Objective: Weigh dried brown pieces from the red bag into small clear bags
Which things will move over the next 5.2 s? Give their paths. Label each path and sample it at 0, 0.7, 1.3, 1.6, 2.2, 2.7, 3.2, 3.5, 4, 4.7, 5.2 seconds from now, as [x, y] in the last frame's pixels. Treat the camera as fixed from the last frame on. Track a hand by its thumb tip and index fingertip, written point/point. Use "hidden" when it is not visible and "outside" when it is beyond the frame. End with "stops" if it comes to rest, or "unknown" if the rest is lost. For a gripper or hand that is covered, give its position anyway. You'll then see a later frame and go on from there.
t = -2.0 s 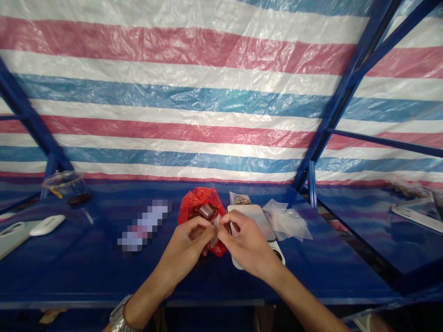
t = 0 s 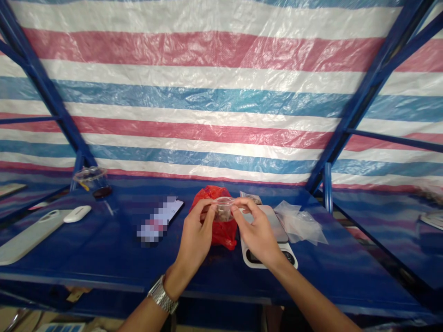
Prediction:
small clear zip bag of brown pieces: [224, 209] [226, 221] [231, 222] [234, 228] [264, 225] [264, 225] [264, 225] [264, 225] [264, 225] [266, 224] [242, 228]
left hand: [217, 204]/[219, 205] [220, 208]/[224, 212] [229, 213]/[230, 215] [235, 215]/[232, 221] [221, 210]/[226, 210] [208, 206]/[212, 209] [206, 211]/[211, 214] [204, 214]/[208, 216] [210, 217]/[214, 218] [227, 218]/[231, 220] [240, 212]/[235, 222]
right hand: [232, 207]/[231, 204] [233, 207]/[229, 212] [233, 210]/[229, 215] [235, 216]/[231, 219] [276, 197]/[272, 198] [268, 200]/[263, 206] [268, 200]/[263, 207] [271, 200]/[267, 203] [267, 203]/[265, 202] [267, 205]/[263, 208] [233, 222]/[237, 214]

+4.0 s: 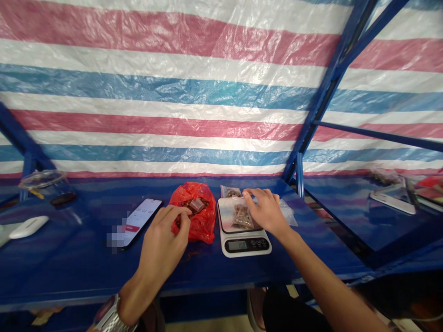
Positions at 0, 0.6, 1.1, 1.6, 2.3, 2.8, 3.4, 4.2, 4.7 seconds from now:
small clear zip bag of brown pieces: [241, 216] [242, 215] [213, 222] [210, 229] [206, 225] [197, 206] [197, 204] [206, 197] [209, 207]
left hand: [185, 215]/[191, 215] [202, 214]/[208, 215] [214, 206]/[210, 216] [212, 209]/[209, 222] [209, 215]/[208, 225] [181, 198]/[183, 207] [192, 213]/[193, 199] [194, 199]/[191, 188] [204, 200]/[207, 198]
right hand: [244, 195]/[243, 194] [244, 197]/[241, 200] [206, 217]/[212, 209] [204, 219]/[214, 211] [206, 220]/[206, 211] [201, 211]/[209, 192] [199, 208]/[202, 188] [204, 206]/[208, 201] [212, 201]/[214, 201]

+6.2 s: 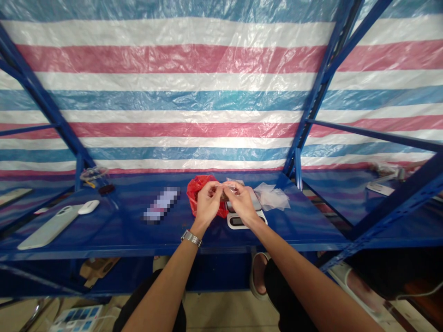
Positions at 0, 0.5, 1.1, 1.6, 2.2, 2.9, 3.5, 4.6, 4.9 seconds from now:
small clear zip bag of brown pieces: [224, 195] [249, 187] [249, 194] [248, 200] [248, 200] [247, 202] [234, 180] hidden hidden
left hand: [223, 186]/[222, 187] [207, 178]/[213, 186] [193, 188]/[194, 187] [190, 186]/[194, 183] [191, 186]/[198, 185] [195, 185]/[202, 184] [196, 183]/[203, 183] [222, 187]/[218, 174] [213, 184]/[214, 176]
right hand: [223, 186]/[222, 186] [247, 175]/[245, 180] [224, 183]/[222, 187] [232, 182]/[229, 178] [232, 173]/[232, 170] [236, 196]/[242, 188] [234, 181]/[230, 178] [219, 183]/[215, 179] [220, 176]/[220, 174]

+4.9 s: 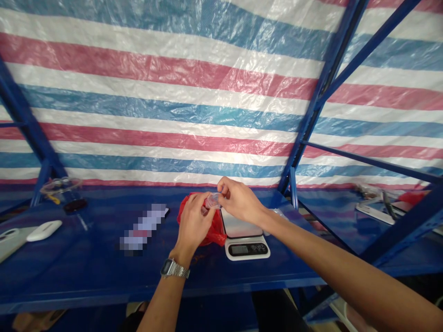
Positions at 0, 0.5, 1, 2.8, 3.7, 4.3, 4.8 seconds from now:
small clear zip bag: [213, 201] [191, 199] [188, 199] [175, 204] [191, 211] [192, 208] [193, 207]
small shiny scoop: [204, 213] [204, 213] [204, 213] [202, 212] [199, 204] stops
left hand: [211, 204]/[211, 195] [192, 200]/[189, 191] [187, 201]/[185, 190] [187, 204]/[179, 198] [200, 212]/[196, 198] [203, 206]/[200, 197] [201, 208]/[197, 195]

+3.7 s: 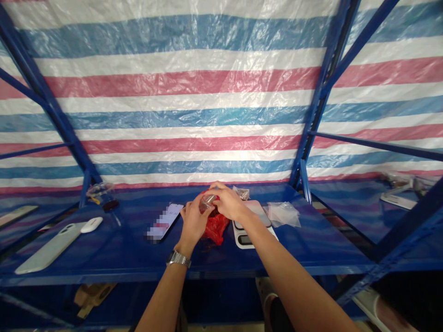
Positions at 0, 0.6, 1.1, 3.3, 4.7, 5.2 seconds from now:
small clear zip bag: [203, 206] [203, 203] [204, 202] [192, 205] [194, 215] [192, 215]
small shiny scoop: [209, 199] [208, 197] [210, 198] [215, 205] [214, 212] [209, 215]
left hand: [211, 206]/[206, 195] [212, 200]/[210, 193] [211, 203]/[207, 192] [200, 203]/[197, 204] [203, 218]/[200, 217] [203, 216]/[204, 218]
right hand: [216, 202]/[202, 199] [217, 198]/[203, 194] [213, 201]/[204, 195] [215, 207]/[211, 204] [220, 216]/[210, 213] [216, 218]/[208, 214]

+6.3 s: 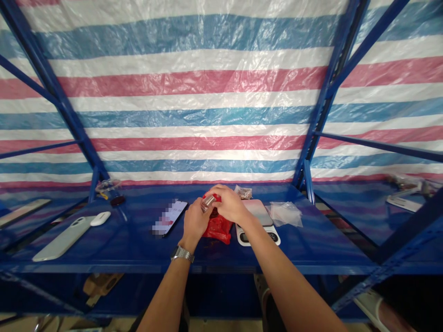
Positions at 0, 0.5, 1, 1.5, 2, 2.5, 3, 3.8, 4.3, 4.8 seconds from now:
small clear zip bag: [204, 206] [199, 207] [199, 207] [191, 207] [201, 206] [194, 205] [218, 202] [250, 210] [250, 210] [246, 209]
small shiny scoop: [209, 200] [215, 202] [215, 212] [216, 207] [205, 201] [213, 206] [217, 208] [223, 210] stops
left hand: [212, 204]/[207, 208] [206, 206]/[202, 210] [209, 209]/[207, 213] [201, 206]/[197, 209] [208, 206]/[204, 207] [200, 196]/[197, 194] [212, 194]/[212, 190] [216, 208]/[223, 211] [212, 214]/[223, 204] [212, 210]/[217, 206]
right hand: [215, 203]/[204, 199] [218, 204]/[212, 198] [218, 211]/[213, 207] [218, 207]/[213, 205] [209, 204]/[199, 200] [213, 203]/[211, 193] [213, 209]/[212, 200] [259, 189]/[256, 187] [255, 189]/[249, 189] [245, 202]/[243, 197]

